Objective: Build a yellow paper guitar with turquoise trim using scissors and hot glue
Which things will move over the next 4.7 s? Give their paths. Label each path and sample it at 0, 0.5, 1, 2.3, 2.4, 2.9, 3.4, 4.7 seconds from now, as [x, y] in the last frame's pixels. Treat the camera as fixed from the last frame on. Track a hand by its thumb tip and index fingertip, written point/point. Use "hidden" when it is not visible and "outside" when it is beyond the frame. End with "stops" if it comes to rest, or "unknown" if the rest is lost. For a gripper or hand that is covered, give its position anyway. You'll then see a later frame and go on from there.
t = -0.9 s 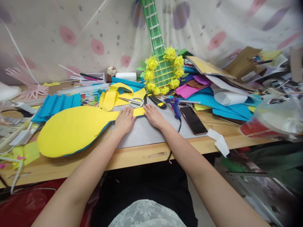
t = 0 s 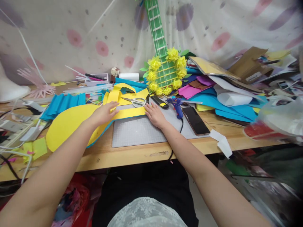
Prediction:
left hand: [118, 110]/[119, 104] [117, 119]/[119, 114] [117, 120]/[120, 114] [113, 122]/[120, 118] [115, 124]/[120, 117] [114, 119]/[115, 118] [125, 121]/[124, 113] [122, 120]/[125, 113]
right hand: [145, 112]/[143, 106] [141, 116]/[139, 110] [123, 117]/[121, 111] [126, 121]/[120, 116] [128, 120]/[119, 117] [127, 120]/[119, 118] [125, 120]/[121, 111] [164, 117]/[170, 121]

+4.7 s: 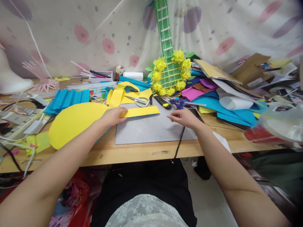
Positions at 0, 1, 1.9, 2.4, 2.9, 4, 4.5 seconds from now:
blue hot glue gun: [180, 104] [184, 98] [141, 120] [140, 120] [141, 120] [153, 108] [174, 103]
left hand: [126, 118]/[128, 111] [125, 117]/[127, 108] [124, 116]/[127, 108] [125, 116]/[127, 109] [125, 116]/[127, 108] [115, 109]/[119, 104] [117, 109]/[121, 104]
right hand: [167, 116]/[173, 122] [178, 100]/[178, 100] [138, 124]/[141, 121] [138, 124]/[141, 122] [138, 125]/[140, 122] [149, 112]/[150, 115] [171, 106]/[170, 110]

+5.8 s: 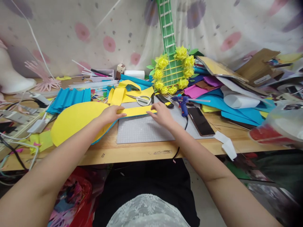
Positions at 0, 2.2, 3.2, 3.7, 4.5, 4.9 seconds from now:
yellow paper offcut strip: [118, 96] [119, 94] [122, 109] [122, 108] [126, 111] [136, 109]
left hand: [126, 114]/[124, 108] [110, 103]/[106, 108] [115, 110]/[115, 109] [116, 111]/[115, 108] [117, 111]/[116, 109] [123, 110]/[122, 109]
right hand: [148, 111]/[151, 111] [126, 90]/[128, 91] [125, 118]/[122, 114] [125, 118]/[123, 114] [132, 120]/[130, 119] [143, 103]/[142, 108]

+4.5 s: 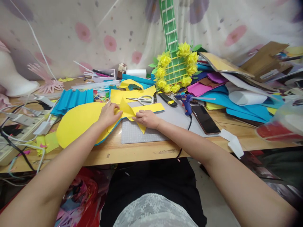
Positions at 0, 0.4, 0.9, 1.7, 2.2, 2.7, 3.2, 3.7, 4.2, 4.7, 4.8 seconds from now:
yellow and turquoise paper guitar: [90, 120] [91, 120] [91, 120] [91, 120] [93, 121] [94, 122] [92, 117] [91, 118] [89, 116] [70, 82] [83, 67]
yellow paper offcut strip: [129, 111] [140, 109] [129, 109] [147, 112] [163, 106] [169, 102] [170, 102] [150, 88] [157, 91] stops
left hand: [120, 111]/[119, 109] [126, 110]/[125, 109] [122, 108]/[123, 108] [123, 110]/[123, 109] [135, 115]/[131, 108] [147, 111]/[140, 104] [148, 116]/[144, 105] [141, 117]/[142, 110] [138, 115]/[139, 104] [141, 110]/[143, 102] [139, 107]/[134, 95]
right hand: [135, 119]/[133, 119] [146, 103]/[145, 107] [129, 118]/[132, 114] [144, 112]/[144, 113] [160, 103]/[159, 105] [169, 100]/[167, 103] [173, 98]/[172, 105] [150, 94]/[153, 85] [149, 119]/[146, 106] [148, 114]/[144, 112] [149, 113]/[144, 113]

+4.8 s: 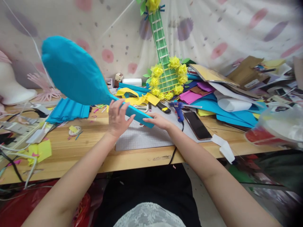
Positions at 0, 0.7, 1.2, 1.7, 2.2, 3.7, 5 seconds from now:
yellow and turquoise paper guitar: [81, 79] [79, 72] [66, 81] [57, 92] [56, 94] [51, 90] [48, 88]
white-handled scissors: [141, 108] [141, 108] [134, 107] [142, 110] [140, 122] stops
left hand: [133, 115]/[129, 103] [126, 113]/[123, 111] [113, 113]/[111, 112] [109, 110]/[107, 109] [108, 110]/[107, 108] [108, 111]/[106, 105] [110, 112]/[107, 107]
right hand: [143, 120]/[139, 120] [149, 110]/[148, 112] [142, 108]/[141, 108] [147, 118]/[148, 116] [141, 130]/[144, 124] [141, 128]/[147, 122] [142, 129]/[147, 123]

